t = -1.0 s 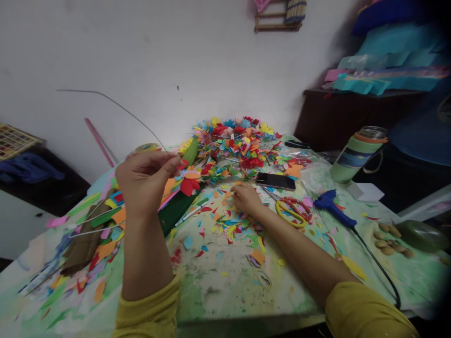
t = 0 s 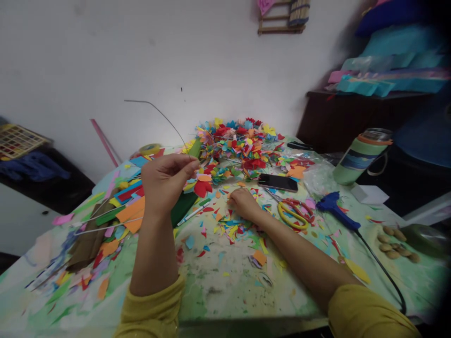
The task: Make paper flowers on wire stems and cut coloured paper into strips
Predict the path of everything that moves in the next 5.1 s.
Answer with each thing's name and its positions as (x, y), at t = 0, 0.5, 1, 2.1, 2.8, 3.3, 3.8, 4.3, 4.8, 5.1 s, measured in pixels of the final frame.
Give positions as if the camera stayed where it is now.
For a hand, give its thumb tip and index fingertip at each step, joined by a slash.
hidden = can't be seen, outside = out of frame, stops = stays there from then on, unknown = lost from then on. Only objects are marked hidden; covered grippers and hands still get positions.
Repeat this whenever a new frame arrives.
multicoloured paper flower on wire stem: (203, 182) (210, 186) (216, 188) (222, 189) (222, 189) (224, 189) (227, 192) stops
orange paper petal: (233, 192) (233, 189) (246, 175) (238, 182) (239, 179) (235, 180) (230, 186) stops
left hand: (198, 163)/(195, 161) (209, 167)/(209, 166) (212, 166)/(210, 165) (219, 168)/(216, 167) (222, 170)/(220, 169) (225, 171)/(223, 171) (229, 175)/(227, 173) (234, 178)/(231, 176) stops
right hand: (231, 201)/(230, 203) (231, 192)/(230, 186) (239, 180)/(243, 180) (235, 183)/(242, 178) (236, 180)/(238, 184) (234, 180)/(236, 182) (228, 185)/(232, 189) (228, 185)/(232, 191) (227, 188)/(231, 196) (229, 189)/(231, 197)

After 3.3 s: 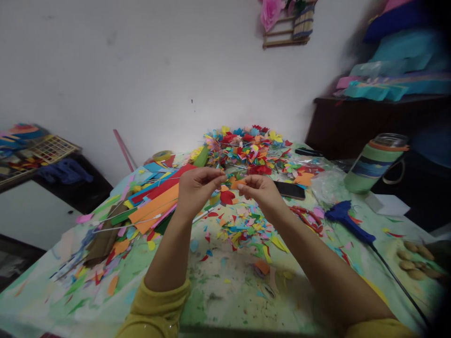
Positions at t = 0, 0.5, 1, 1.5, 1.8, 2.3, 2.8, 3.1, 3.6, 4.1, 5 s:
multicoloured paper flower on wire stem: (225, 194) (229, 198) (229, 200) (228, 200) (228, 199) (228, 200) (227, 200) (224, 198) (209, 186) (213, 191) (229, 200)
orange paper petal: (237, 186) (231, 191) (233, 190) (232, 191) (232, 192) (233, 191) (232, 192) (228, 193) hidden hidden hidden
left hand: (226, 177)/(225, 177) (231, 181)/(228, 179) (235, 184)/(233, 182) (234, 182)/(232, 181) (233, 182)/(232, 181) (234, 184)/(233, 182) (233, 182)/(231, 181) (227, 178)/(225, 177) (201, 165)/(198, 165) (211, 170)/(208, 169) (234, 182)/(231, 181)
right hand: (235, 186)/(238, 188) (229, 190)/(234, 194) (230, 190)/(234, 197) (229, 193)/(233, 201) (231, 194)/(233, 202) (231, 193)/(233, 203) (230, 194)/(231, 205) (230, 193)/(231, 204) (238, 203)/(234, 201) (239, 195)/(237, 199) (233, 194)/(231, 201)

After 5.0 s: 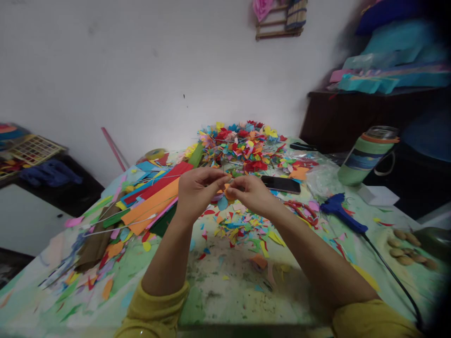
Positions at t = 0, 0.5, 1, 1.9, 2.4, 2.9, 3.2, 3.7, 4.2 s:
multicoloured paper flower on wire stem: (225, 197) (226, 200) (223, 196) (194, 182) (198, 182) (191, 182) (192, 185) (217, 190) (222, 193)
left hand: (229, 179)/(226, 177) (233, 182)/(231, 180) (227, 177)/(225, 177) (183, 159)/(181, 159) (190, 160)/(188, 160) (180, 158)/(178, 158) (186, 159)/(184, 160) (216, 171)/(215, 170) (222, 173)/(219, 174)
right hand: (229, 191)/(227, 198) (230, 192)/(228, 200) (225, 190)/(229, 191) (220, 198)/(218, 200) (231, 193)/(229, 195) (211, 191)/(212, 187) (222, 196)/(225, 197) (230, 181)/(235, 186) (226, 185)/(229, 191)

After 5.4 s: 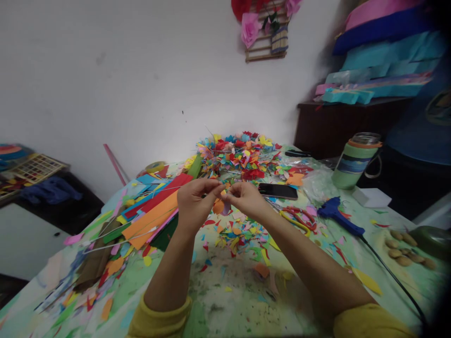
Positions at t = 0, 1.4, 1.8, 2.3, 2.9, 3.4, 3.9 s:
multicoloured paper flower on wire stem: (221, 204) (222, 200) (226, 170) (247, 160) (239, 185) (238, 178) (245, 175)
left hand: (222, 186)/(220, 187) (222, 183)/(221, 185) (231, 196)/(238, 195) (235, 194)/(242, 188) (230, 190)/(229, 199) (226, 188)/(230, 192) (240, 192)/(244, 198)
right hand: (221, 197)/(227, 206) (227, 184)/(226, 183) (229, 184)/(227, 189) (242, 173)/(239, 176) (239, 190)/(238, 197) (234, 186)/(232, 182) (243, 183)/(242, 190)

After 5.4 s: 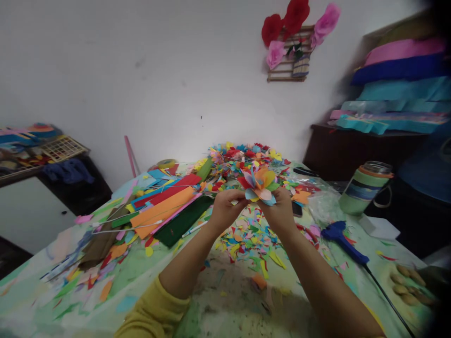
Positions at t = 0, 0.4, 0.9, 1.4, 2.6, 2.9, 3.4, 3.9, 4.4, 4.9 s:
multicoloured paper flower on wire stem: (259, 184) (254, 183) (260, 188) (253, 188) (255, 196) (249, 191) (249, 196) (251, 190) (249, 193) (223, 161)
left hand: (254, 200)/(252, 202) (254, 202)/(253, 205) (254, 202)/(252, 205) (249, 201)/(248, 204) (247, 200)/(244, 204) (245, 198)/(241, 202) (247, 200)/(242, 203) (247, 199)/(246, 201) (240, 199)/(240, 202) (240, 189)/(237, 189)
right hand: (246, 195)/(253, 204) (254, 191)/(255, 191) (251, 198)/(253, 194) (248, 203)/(249, 197) (246, 202)/(248, 202) (249, 197)/(246, 203) (251, 198)/(252, 209) (250, 193)/(251, 200) (249, 194)/(248, 204) (250, 188)/(247, 192)

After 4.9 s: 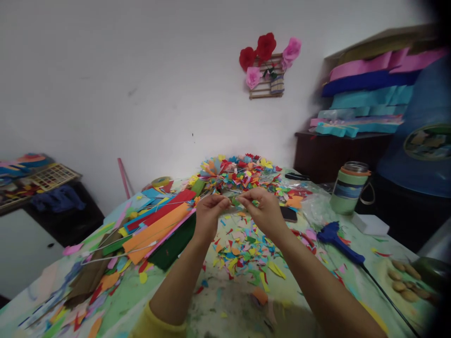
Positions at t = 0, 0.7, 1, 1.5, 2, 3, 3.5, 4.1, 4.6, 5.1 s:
multicoloured paper flower on wire stem: (211, 175) (243, 187) (242, 192) (229, 198) (221, 199) (218, 218) (224, 223) (230, 237) (225, 227) (278, 298)
blue glue gun: (335, 240) (335, 240) (335, 240) (335, 240) (335, 240) (333, 236) (352, 225) (325, 240) (333, 248) (343, 264)
clear plastic bag: (316, 208) (316, 208) (316, 208) (316, 208) (316, 208) (316, 208) (312, 218) (278, 235) (296, 231) (290, 250)
left hand: (229, 200)/(226, 200) (239, 212)/(235, 216) (240, 211)/(236, 203) (220, 197)/(221, 197) (210, 192)/(209, 191) (212, 203)/(212, 205) (219, 210)/(221, 212) (230, 220)/(231, 223) (223, 217)/(222, 215) (269, 251)/(266, 253)
right hand: (238, 198)/(236, 202) (243, 200)/(234, 198) (244, 201)/(236, 200) (246, 197)/(242, 201) (281, 227)/(278, 226) (344, 253)/(340, 246) (346, 236)/(351, 235) (308, 237)/(315, 244) (320, 258)/(335, 258) (323, 261)/(311, 254)

